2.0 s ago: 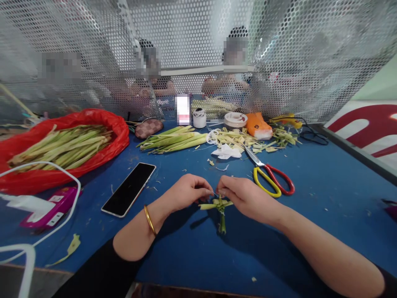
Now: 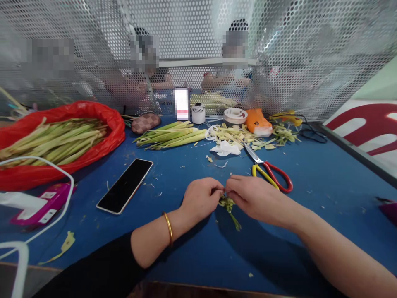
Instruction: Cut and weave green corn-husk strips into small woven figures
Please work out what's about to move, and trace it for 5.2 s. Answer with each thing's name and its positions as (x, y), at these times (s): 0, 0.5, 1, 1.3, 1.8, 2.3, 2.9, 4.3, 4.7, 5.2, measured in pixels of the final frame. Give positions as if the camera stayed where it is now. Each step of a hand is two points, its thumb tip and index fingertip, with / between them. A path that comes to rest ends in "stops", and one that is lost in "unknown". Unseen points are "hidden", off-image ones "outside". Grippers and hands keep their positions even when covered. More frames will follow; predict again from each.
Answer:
small woven corn-husk figure: (228, 205) (226, 213) (228, 215) (223, 215) (227, 214) (226, 214) (227, 211) (226, 201) stops
left hand: (219, 192)/(226, 195) (221, 192)/(220, 199) (224, 193)/(221, 201) (231, 195)/(225, 202) (230, 205)/(229, 203) (231, 204)/(230, 204) (228, 196)/(224, 196) (224, 189)/(220, 193) stops
right hand: (231, 192)/(234, 200) (235, 202)/(235, 210) (234, 201)/(232, 208) (234, 200)/(232, 206) (226, 198)/(230, 205) (240, 187)/(237, 183) (229, 187)/(234, 187) (233, 194)/(225, 193) (234, 188)/(233, 188) (231, 192)/(232, 196)

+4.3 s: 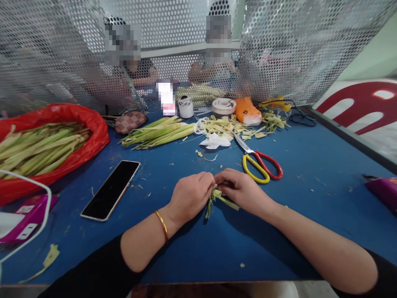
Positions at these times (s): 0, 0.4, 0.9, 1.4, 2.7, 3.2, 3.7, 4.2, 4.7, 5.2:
left hand: (213, 184)/(210, 188) (212, 183)/(209, 188) (213, 184)/(209, 189) (212, 186)/(210, 191) (213, 188)/(212, 190) (217, 186)/(211, 184) (220, 191)/(217, 192) (220, 186)/(214, 186) (218, 186)/(214, 185) (210, 184)/(213, 185)
right hand: (222, 188)/(214, 188) (223, 181)/(222, 182) (220, 186)/(222, 190) (222, 182)/(224, 184) (230, 193)/(232, 194) (219, 179)/(225, 184) (222, 172)/(221, 170) (220, 184)/(222, 187) (220, 191)/(223, 193) (220, 185)/(213, 183)

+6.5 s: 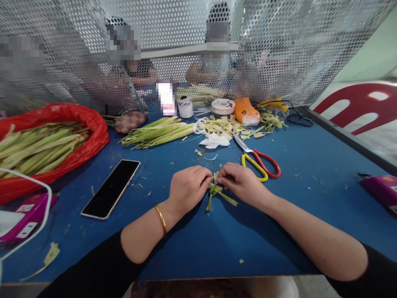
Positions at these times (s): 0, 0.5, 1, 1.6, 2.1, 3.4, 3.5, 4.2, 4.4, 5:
small woven corn-husk figure: (215, 190) (213, 187) (214, 190) (213, 189) (214, 177) (185, 154) (184, 154) (176, 152) (185, 153) (187, 156)
scissors with red and yellow handles: (252, 156) (252, 156) (252, 156) (252, 156) (252, 156) (244, 154) (240, 157) (263, 155) (254, 159) (228, 174)
left hand: (210, 177)/(210, 180) (200, 176)/(199, 180) (213, 173)/(208, 179) (212, 173)/(208, 180) (206, 166)/(200, 163) (187, 158)/(188, 158) (185, 157)/(187, 158) (179, 154)/(180, 154) (186, 156)/(188, 157) (192, 160)/(194, 160)
right hand: (219, 179)/(224, 185) (225, 181)/(231, 188) (216, 177)/(222, 182) (215, 178)/(218, 181) (221, 163)/(223, 172) (247, 164)/(245, 150) (237, 166)/(234, 148) (254, 161)/(258, 148) unknown

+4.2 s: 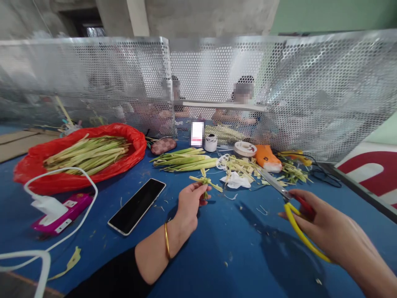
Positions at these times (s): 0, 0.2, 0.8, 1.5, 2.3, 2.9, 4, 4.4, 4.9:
small woven corn-husk figure: (205, 182) (214, 185) (215, 189) (218, 188) (222, 193) (221, 192) (220, 198) (220, 198) (218, 205)
scissors with red and yellow handles: (292, 207) (282, 210) (253, 219) (262, 223) (264, 224) (267, 217) (267, 223) (266, 225) (264, 224)
left hand: (208, 186)/(208, 185) (215, 189)/(215, 189) (220, 194)/(221, 195) (217, 192)/(218, 190) (220, 197)/(222, 192) (219, 196)/(221, 192) (217, 192)/(221, 192) (218, 193)/(222, 194) (233, 203)/(229, 197)

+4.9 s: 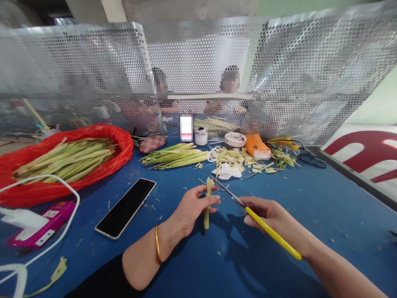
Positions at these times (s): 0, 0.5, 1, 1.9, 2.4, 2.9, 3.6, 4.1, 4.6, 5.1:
small woven corn-husk figure: (208, 199) (205, 194) (204, 189) (212, 198) (213, 199) (213, 200) (204, 184) (201, 187) (210, 195) (212, 196)
scissors with red and yellow handles: (250, 213) (254, 211) (253, 213) (247, 219) stops
left hand: (222, 195)/(218, 189) (210, 186)/(215, 186) (206, 183)/(209, 181) (212, 190)/(213, 193) (212, 192)/(213, 193) (213, 192)/(214, 193) (208, 183)/(201, 175) (206, 182)/(201, 178) (210, 190)/(216, 191) (212, 190)/(222, 190)
right hand: (240, 218)/(231, 205) (243, 218)/(237, 199) (245, 225)/(238, 201) (236, 225)/(230, 211) (236, 224)/(228, 208) (237, 225)/(229, 213) (239, 223)/(234, 204) (239, 224)/(234, 204) (237, 223)/(231, 207) (235, 220)/(230, 212)

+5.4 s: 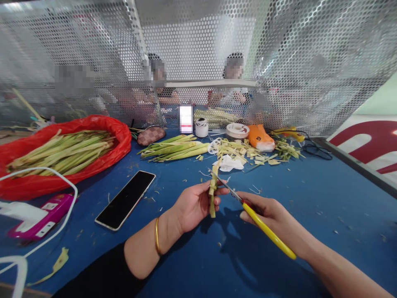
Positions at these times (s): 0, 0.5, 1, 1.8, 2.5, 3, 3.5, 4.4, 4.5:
small woven corn-husk figure: (213, 189) (212, 189) (211, 188) (201, 177) (202, 178) (203, 181) (197, 174) (222, 197) (225, 200)
scissors with red and yellow handles: (248, 209) (248, 208) (255, 196) (251, 219) (250, 220) (251, 221) (269, 205) (252, 193) (252, 193)
left hand: (212, 183)/(224, 183) (212, 182)/(223, 183) (208, 181)/(221, 178) (199, 169)/(211, 167) (201, 171)/(212, 168) (200, 171)/(212, 169) (194, 172)/(205, 165) (227, 190)/(237, 201) (233, 197)/(237, 209)
right hand: (237, 213)/(230, 206) (238, 214)/(231, 209) (244, 201)/(236, 188) (242, 232)/(235, 220) (241, 233)/(238, 226) (244, 233)/(239, 225) (257, 211)/(251, 193) (246, 202)/(239, 205) (231, 210)/(228, 217)

